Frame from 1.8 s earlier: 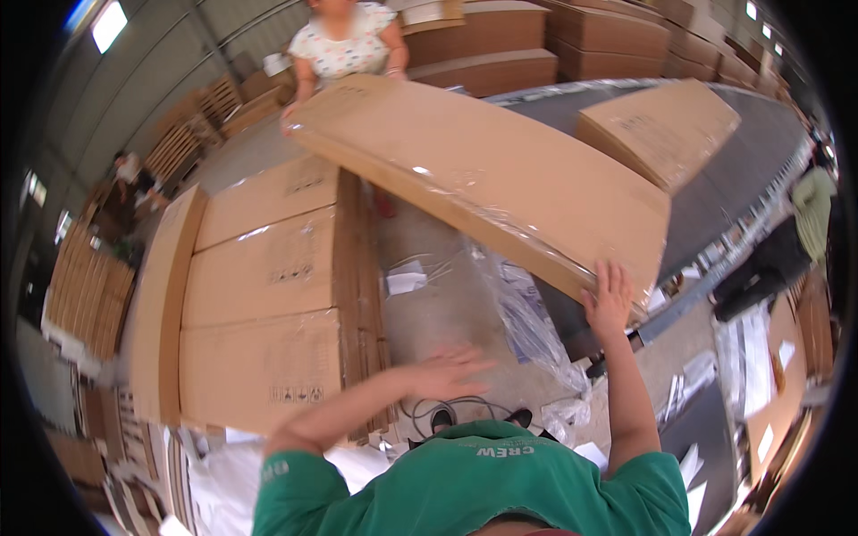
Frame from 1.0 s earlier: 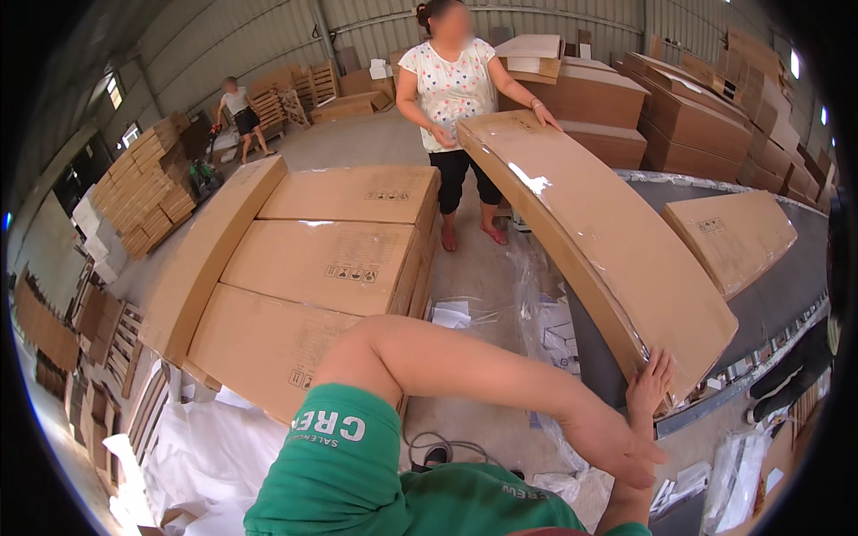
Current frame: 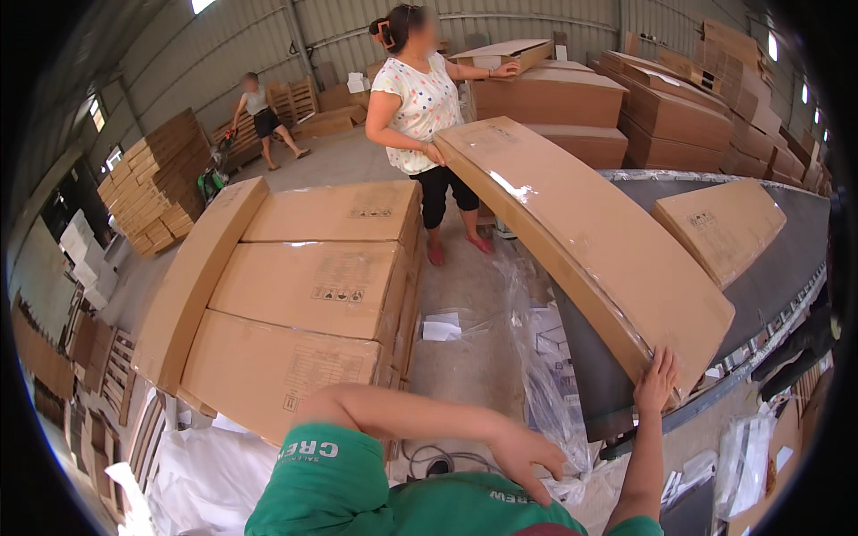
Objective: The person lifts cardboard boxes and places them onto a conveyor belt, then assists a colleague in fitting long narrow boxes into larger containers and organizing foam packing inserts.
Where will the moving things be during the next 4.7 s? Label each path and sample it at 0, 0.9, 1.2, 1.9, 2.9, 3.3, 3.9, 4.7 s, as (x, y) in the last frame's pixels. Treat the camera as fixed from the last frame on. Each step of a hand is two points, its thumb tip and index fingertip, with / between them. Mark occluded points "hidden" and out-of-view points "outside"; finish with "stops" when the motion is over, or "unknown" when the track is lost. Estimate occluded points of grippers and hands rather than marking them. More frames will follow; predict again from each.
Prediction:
long flat cardboard box: (603, 241) (606, 241) (621, 254) (631, 265) (637, 284) (637, 291) (620, 284) (627, 295)
left hand: (539, 498)/(556, 478) (467, 468)/(461, 470) (484, 462)/(477, 457) (549, 460)/(553, 450) (676, 391)/(681, 360) (687, 386)/(686, 356) (686, 243)/(681, 242) (648, 339)/(636, 330)
right hand: (646, 376)/(661, 348) (649, 372)/(663, 346) (641, 368)/(658, 341) (629, 511)/(624, 509) outside outside (713, 481)/(710, 485) (716, 457)/(715, 460)

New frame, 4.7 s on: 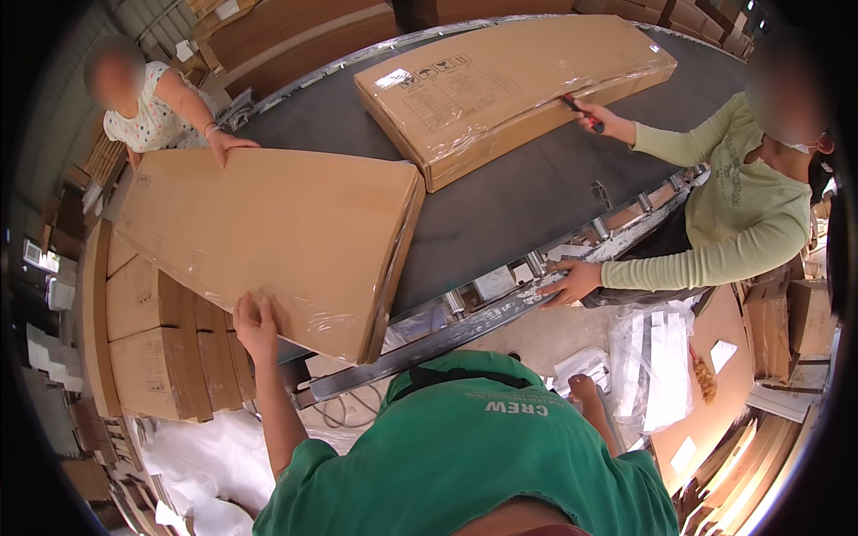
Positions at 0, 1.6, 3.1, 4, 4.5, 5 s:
long flat cardboard box: (268, 241) (258, 163) stops
left hand: (267, 298)/(253, 291) (234, 294)/(234, 289) (414, 238)/(412, 228) (568, 136)/(568, 109) (587, 135)/(588, 107) (596, 122)/(586, 90)
right hand: (567, 382)/(568, 385) (541, 410)/(542, 411) (520, 411)/(523, 411) (656, 278)/(654, 279) (615, 123)/(615, 107) (602, 115)/(595, 92)

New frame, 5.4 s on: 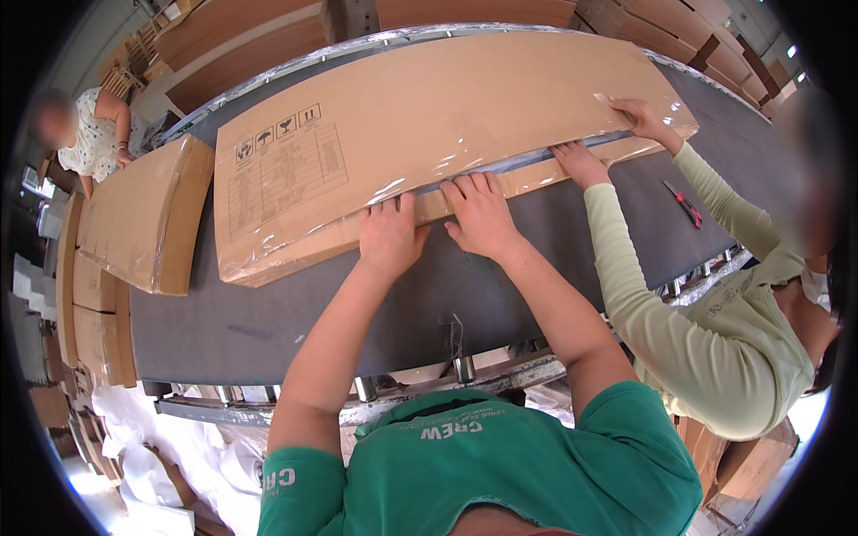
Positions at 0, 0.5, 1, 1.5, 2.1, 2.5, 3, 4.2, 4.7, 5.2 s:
left hand: (425, 235)/(409, 195) (436, 228)/(412, 191) (429, 235)/(422, 212) (431, 230)/(422, 205) (437, 239)/(436, 198) (288, 232)/(270, 215) (276, 218)/(261, 204) (267, 150)/(279, 148) (273, 207)/(265, 196) (290, 260)/(301, 245)
right hand: (455, 223)/(450, 186) (460, 217)/(461, 182) (472, 224)/(475, 198) (475, 217)/(475, 190) (496, 218)/(504, 176) (574, 221)/(573, 206) (437, 311)/(438, 287) (480, 258)/(495, 230) (498, 303)/(515, 287) (483, 360)/(502, 346)

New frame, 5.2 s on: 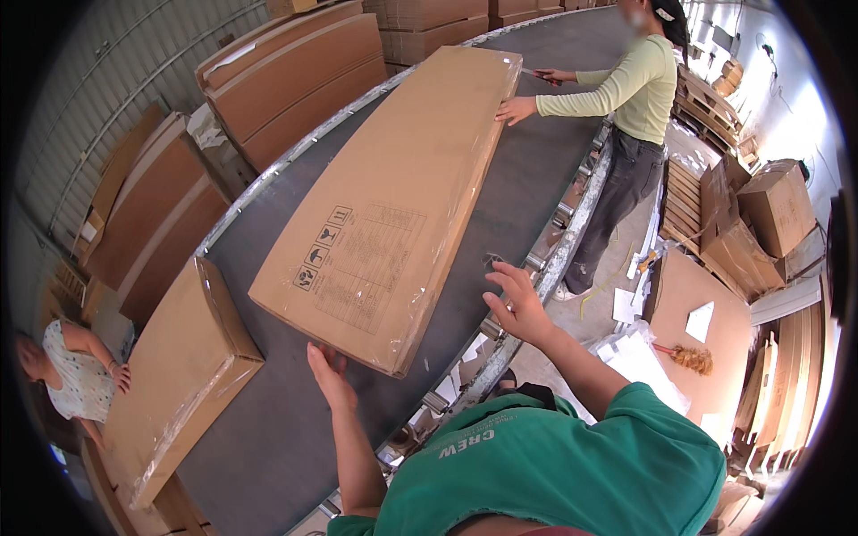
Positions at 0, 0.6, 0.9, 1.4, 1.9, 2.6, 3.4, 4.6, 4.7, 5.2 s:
long flat cardboard box: (409, 194) (409, 194) (409, 194) (409, 194) (409, 194) (409, 194) (442, 185) (464, 145) (460, 147) (439, 159)
left hand: (312, 349)/(312, 342) (319, 340)/(326, 327) (320, 353)/(329, 341) (340, 374)/(336, 368) (320, 388)/(322, 381) (329, 385)/(331, 380) (415, 326)/(382, 304) (385, 302)/(355, 288) (380, 301)/(350, 286) (367, 304)/(343, 292)

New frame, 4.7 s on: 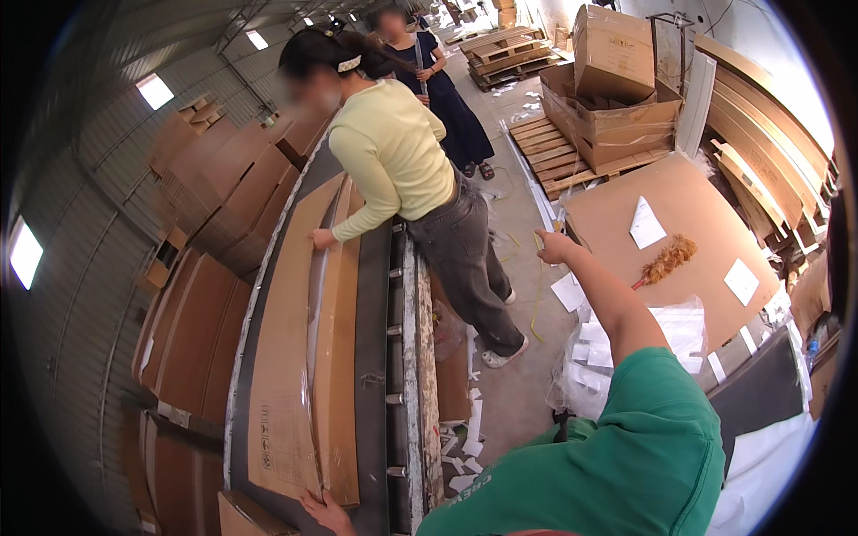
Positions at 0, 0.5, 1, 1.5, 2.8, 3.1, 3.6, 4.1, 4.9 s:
long flat cardboard box: (306, 342) (302, 361) (311, 363) (302, 366) stops
left hand: (326, 491)/(304, 492) (325, 496)/(306, 497) (340, 483)/(321, 485) outside outside outside outside outside outside
right hand: (539, 257)/(539, 231) (498, 104)/(504, 97) (493, 425)/(493, 424) (377, 535)/(376, 532) outside outside (628, 334)/(626, 315) (586, 447)/(582, 431) outside

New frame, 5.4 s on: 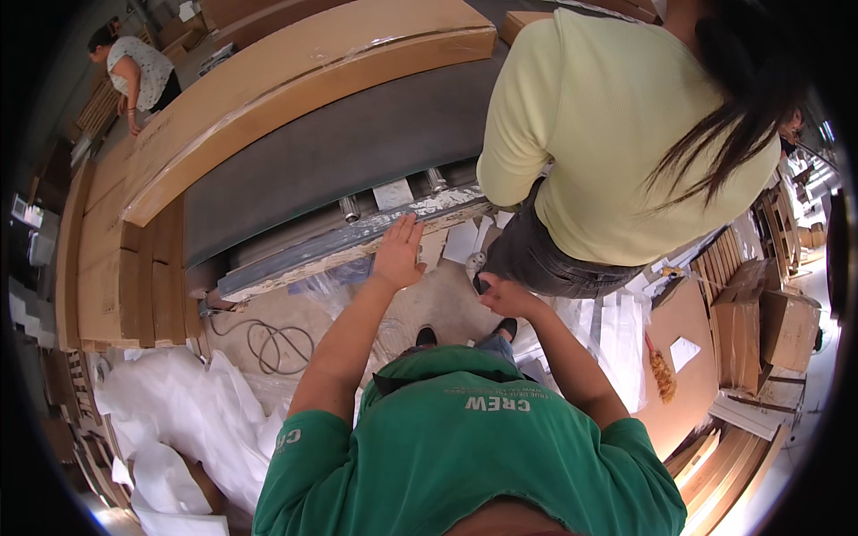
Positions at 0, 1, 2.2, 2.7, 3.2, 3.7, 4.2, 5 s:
left hand: (421, 263)/(421, 221) (412, 267)/(414, 222) (441, 271)/(438, 248) (458, 231)/(450, 225) (433, 151)/(428, 149) (430, 141)/(427, 138) (408, 112)/(406, 104) (405, 100)/(393, 83)
right hand: (483, 296)/(484, 272) (559, 233)/(561, 217) (551, 272)/(550, 268) (504, 308)/(505, 305) (511, 239)/(511, 231) (503, 221)/(509, 215) stops

